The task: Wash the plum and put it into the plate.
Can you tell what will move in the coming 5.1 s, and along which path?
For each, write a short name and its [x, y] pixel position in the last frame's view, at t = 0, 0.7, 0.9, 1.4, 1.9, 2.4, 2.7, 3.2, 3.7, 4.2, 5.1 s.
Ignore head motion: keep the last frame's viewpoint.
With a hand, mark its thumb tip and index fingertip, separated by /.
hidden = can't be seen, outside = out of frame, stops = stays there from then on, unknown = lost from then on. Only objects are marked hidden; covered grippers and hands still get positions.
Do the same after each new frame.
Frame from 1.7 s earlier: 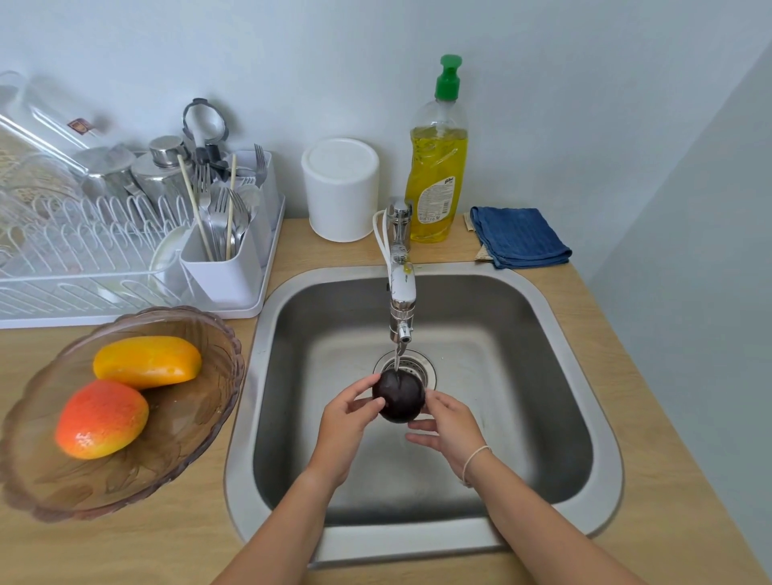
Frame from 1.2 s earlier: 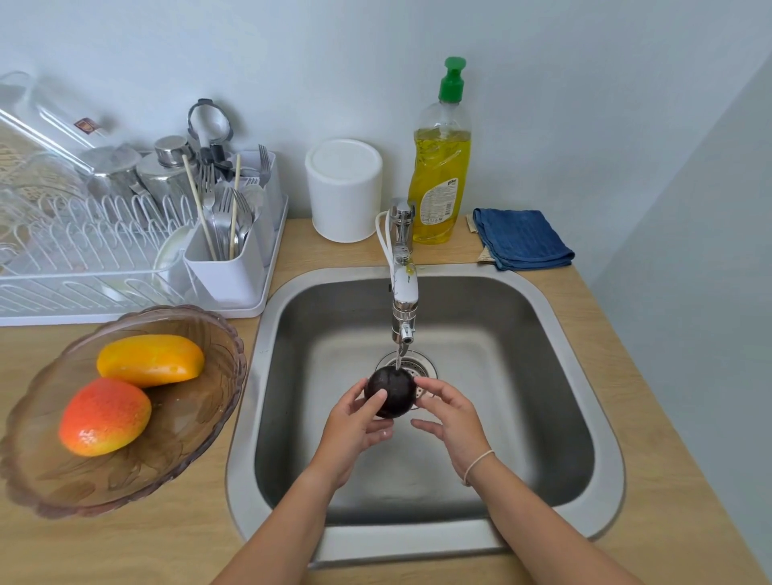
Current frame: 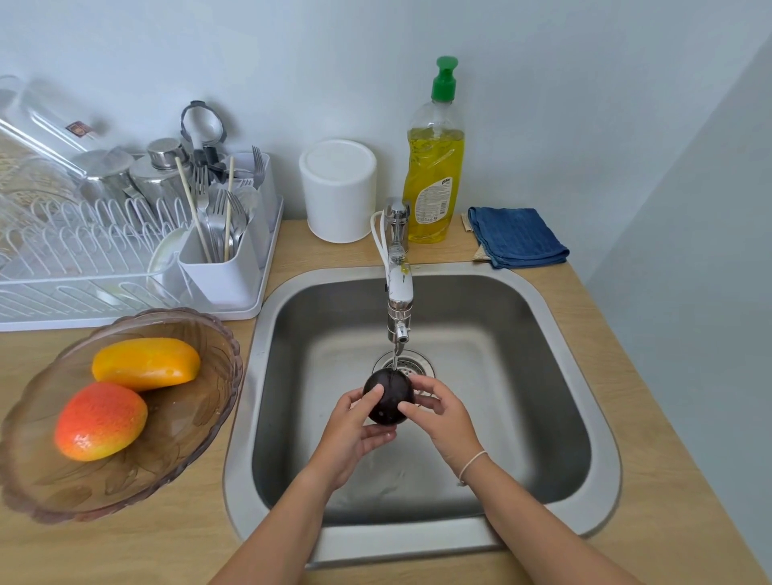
dark purple plum: [388, 397] [391, 395] [390, 396] [391, 396] [397, 397] [407, 392] [412, 384] [405, 382] [389, 398] [398, 394] [311, 375]
left hand: [381, 390]/[382, 394] [373, 396]/[384, 385] [375, 387]/[383, 382] [377, 392]/[376, 385] [368, 395]/[377, 380] [387, 385]/[391, 372] [393, 377]/[397, 366] [386, 380]/[390, 359] [375, 396]/[373, 373] [384, 405]/[379, 374] [281, 396]/[277, 357]
right hand: [400, 407]/[406, 381] [404, 402]/[414, 366] [402, 403]/[405, 378] [406, 395]/[406, 382] [407, 399]/[411, 381] [418, 388]/[421, 377] [423, 386]/[426, 370] [416, 394]/[421, 371] [407, 402]/[407, 389] [408, 418]/[419, 387] [320, 406]/[322, 372]

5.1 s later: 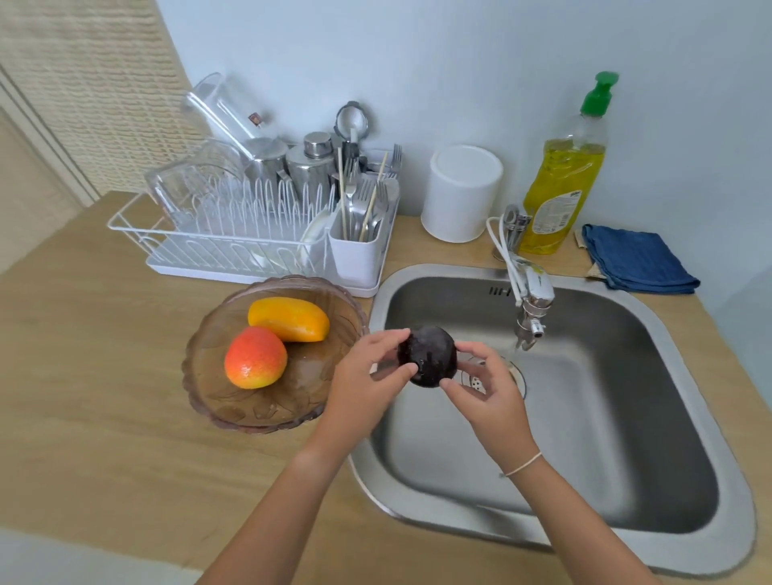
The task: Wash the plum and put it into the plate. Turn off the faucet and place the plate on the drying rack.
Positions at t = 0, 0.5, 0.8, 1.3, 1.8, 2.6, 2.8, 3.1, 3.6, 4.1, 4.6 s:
dark purple plum: [428, 356] [305, 360] [304, 363] stops
left hand: [413, 366]/[413, 331] [285, 372]/[277, 338] [285, 374]/[277, 341] [297, 370]/[294, 339] [446, 345]/[453, 313] [562, 302]/[558, 275] [553, 305]/[553, 280] [543, 303]/[548, 282] [542, 302]/[546, 283] [540, 307]/[547, 287] [392, 315]/[401, 301]
right hand: [442, 383]/[453, 351] [315, 374]/[313, 338] [315, 374]/[311, 338] [335, 374]/[326, 346] [491, 393]/[486, 374] [537, 249]/[533, 234] [530, 227]/[526, 214] [525, 225]/[519, 213] [526, 240]/[516, 224] [534, 245]/[528, 222] [459, 208]/[447, 182]

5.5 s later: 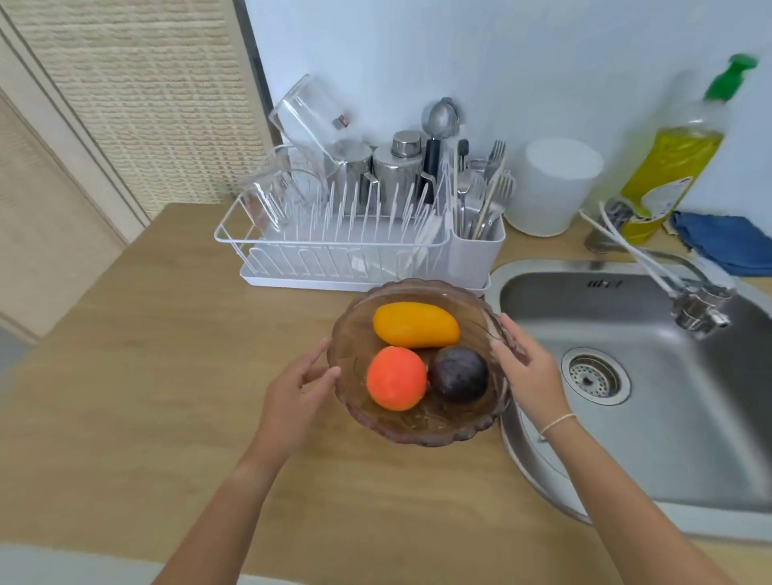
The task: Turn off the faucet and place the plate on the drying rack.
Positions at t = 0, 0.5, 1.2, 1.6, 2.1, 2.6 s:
dark purple plum: [458, 374] [452, 380] [401, 350] [380, 260] [376, 200] [382, 203]
brown glass plate: [421, 362] [415, 366] [359, 333] [340, 247] [347, 189] [355, 191]
red-orange round mango: [397, 378] [389, 380] [326, 346] [306, 256] [318, 196] [328, 199]
yellow oblong mango: [416, 324] [414, 327] [364, 288] [347, 211] [355, 167] [362, 173]
left hand: [337, 373]/[331, 339] [337, 378]/[328, 339] [268, 341]/[258, 295] [249, 248]/[240, 212] [268, 194]/[273, 168] [284, 190]/[302, 180]
right hand: [491, 341]/[497, 313] [494, 355]/[498, 322] [454, 323]/[463, 284] [436, 237]/[441, 202] [426, 188]/[427, 165] [432, 189]/[435, 169]

